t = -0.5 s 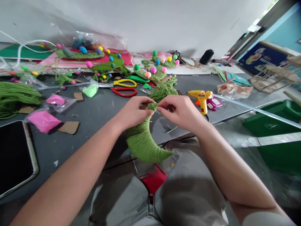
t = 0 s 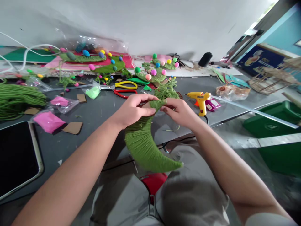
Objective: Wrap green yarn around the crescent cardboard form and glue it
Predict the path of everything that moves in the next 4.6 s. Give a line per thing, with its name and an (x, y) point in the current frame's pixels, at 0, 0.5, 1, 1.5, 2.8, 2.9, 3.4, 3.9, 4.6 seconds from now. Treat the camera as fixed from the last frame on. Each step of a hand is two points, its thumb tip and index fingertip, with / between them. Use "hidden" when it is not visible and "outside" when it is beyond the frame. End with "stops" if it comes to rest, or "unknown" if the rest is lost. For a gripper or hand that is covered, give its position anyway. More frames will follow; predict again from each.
yarn-wrapped cardboard crescent: (140, 139) (141, 138) (139, 134) (139, 133) (137, 135) (135, 139) (136, 139) (137, 138) (138, 125)
tangled green yarn bundle: (166, 92) (166, 92) (169, 93) hidden (163, 109) stops
left hand: (158, 111)/(159, 102) (155, 113)/(157, 107) (155, 105)/(155, 96) (150, 108)/(151, 102) (156, 109)/(157, 101) (156, 114)/(157, 106) (155, 117)/(157, 109) (155, 117)/(154, 105) (154, 102)/(150, 98)
right hand: (164, 109)/(160, 111) (162, 108)/(159, 109) (163, 105)/(159, 107) (155, 106)/(154, 107) (162, 106)/(158, 108) (163, 105)/(156, 105) (161, 108)/(159, 109) (164, 110)/(163, 112) (162, 106)/(159, 108)

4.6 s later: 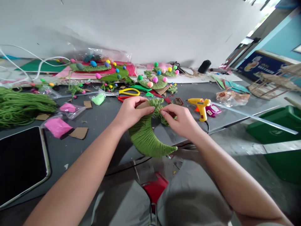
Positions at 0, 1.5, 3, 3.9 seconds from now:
yarn-wrapped cardboard crescent: (141, 131) (133, 145) (130, 145) (139, 139)
left hand: (156, 109)/(152, 105) (157, 125)/(155, 123) (159, 126)/(155, 124) (155, 120)/(156, 112)
right hand: (164, 113)/(160, 114) (162, 112)/(158, 114) (189, 78)/(180, 83) (159, 117)/(161, 120)

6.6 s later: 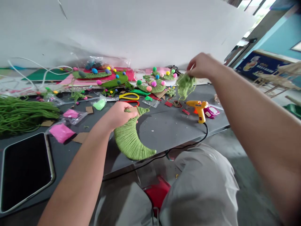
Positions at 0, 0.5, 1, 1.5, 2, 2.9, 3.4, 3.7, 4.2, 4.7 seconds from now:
yarn-wrapped cardboard crescent: (126, 134) (128, 130) (135, 121) (133, 144) (131, 132) (133, 134) (137, 144) (139, 133) (137, 121) (127, 145)
tangled green yarn bundle: (173, 100) (180, 101) (180, 101) (180, 101) (180, 101) (180, 101) (177, 112) (169, 120) (166, 119) (166, 119)
left hand: (140, 114)/(138, 116) (141, 108)/(140, 105) (142, 99)/(139, 95) (154, 125)/(151, 122) (144, 106)/(143, 102) (148, 109)/(148, 106) (155, 124)/(158, 116) (150, 116)/(150, 111) (143, 102)/(140, 96) (150, 128)/(150, 120)

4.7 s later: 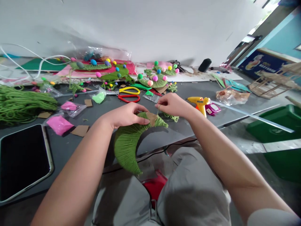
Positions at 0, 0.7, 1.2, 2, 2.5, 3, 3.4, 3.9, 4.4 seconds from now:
yarn-wrapped cardboard crescent: (127, 139) (133, 119) (129, 133) (134, 123) (131, 126) (133, 130) (137, 125) (139, 110) (135, 119)
left hand: (150, 122)/(150, 115) (144, 97)/(141, 93) (151, 115)/(151, 109) (144, 102)/(142, 102) (147, 104)/(148, 100) (149, 110)/(148, 108) (148, 104)/(145, 98) (141, 87)/(142, 87) (137, 89)/(136, 86)
right hand: (158, 107)/(161, 111) (155, 108)/(154, 112) (157, 104)/(156, 109) (151, 110)/(153, 114) (156, 105)/(152, 108) (157, 100)/(157, 105) (155, 102)/(157, 108) (147, 92)/(147, 98) (144, 96)/(145, 101)

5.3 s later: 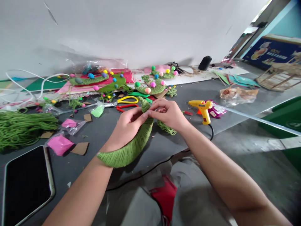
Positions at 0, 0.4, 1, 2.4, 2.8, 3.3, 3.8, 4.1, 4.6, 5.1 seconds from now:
yarn-wrapped cardboard crescent: (137, 142) (141, 144) (145, 137) (146, 133) (146, 135) (145, 135) (144, 135) (144, 135) (145, 135) (146, 133)
yellow hot glue gun: (202, 108) (202, 108) (202, 108) (203, 105) (185, 114) (173, 121) (171, 120) (171, 120) (174, 118) (202, 103)
left hand: (150, 114)/(151, 117) (146, 128)/(154, 115) (148, 117)/(146, 117) (148, 115)/(143, 123) (147, 114)/(142, 122) (147, 115)/(141, 123) (147, 114)/(143, 122) (147, 115)/(143, 122) (147, 114)/(145, 118) (146, 114)/(143, 120)
right hand: (148, 113)/(149, 113) (152, 115)/(154, 115) (148, 115)/(149, 117) (198, 106)/(201, 109) (181, 120)/(177, 117) (170, 128)/(167, 127) (168, 127)/(171, 131) (168, 127)/(171, 131) (170, 126)/(174, 130) (196, 107)/(200, 110)

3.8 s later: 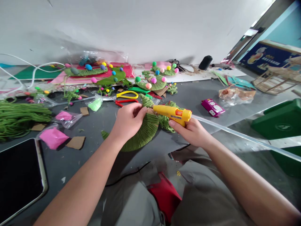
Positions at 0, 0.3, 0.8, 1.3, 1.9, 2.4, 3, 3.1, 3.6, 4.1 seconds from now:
tangled green yarn bundle: (168, 120) (168, 120) (168, 120) (168, 120) (168, 120) (168, 120) (176, 116) (176, 116) (174, 117) (162, 123)
yellow hot glue gun: (175, 114) (176, 114) (178, 113) (203, 100) (200, 101) stops
left hand: (148, 109)/(143, 117) (149, 109)/(144, 117) (148, 109)/(146, 113) (148, 109)/(144, 115) (147, 109)/(144, 113) (147, 108)/(144, 112) (147, 108)/(146, 110) (147, 108)/(146, 110) (149, 108)/(145, 110) (147, 108)/(146, 114)
right hand: (170, 123)/(172, 127) (169, 123)/(171, 127) (172, 122)/(175, 126) (197, 105)/(200, 108) (196, 116)/(196, 117) (195, 107)/(196, 112) (218, 84)/(216, 87) (210, 90)/(208, 87) (185, 103)/(183, 99) (172, 104)/(168, 101)

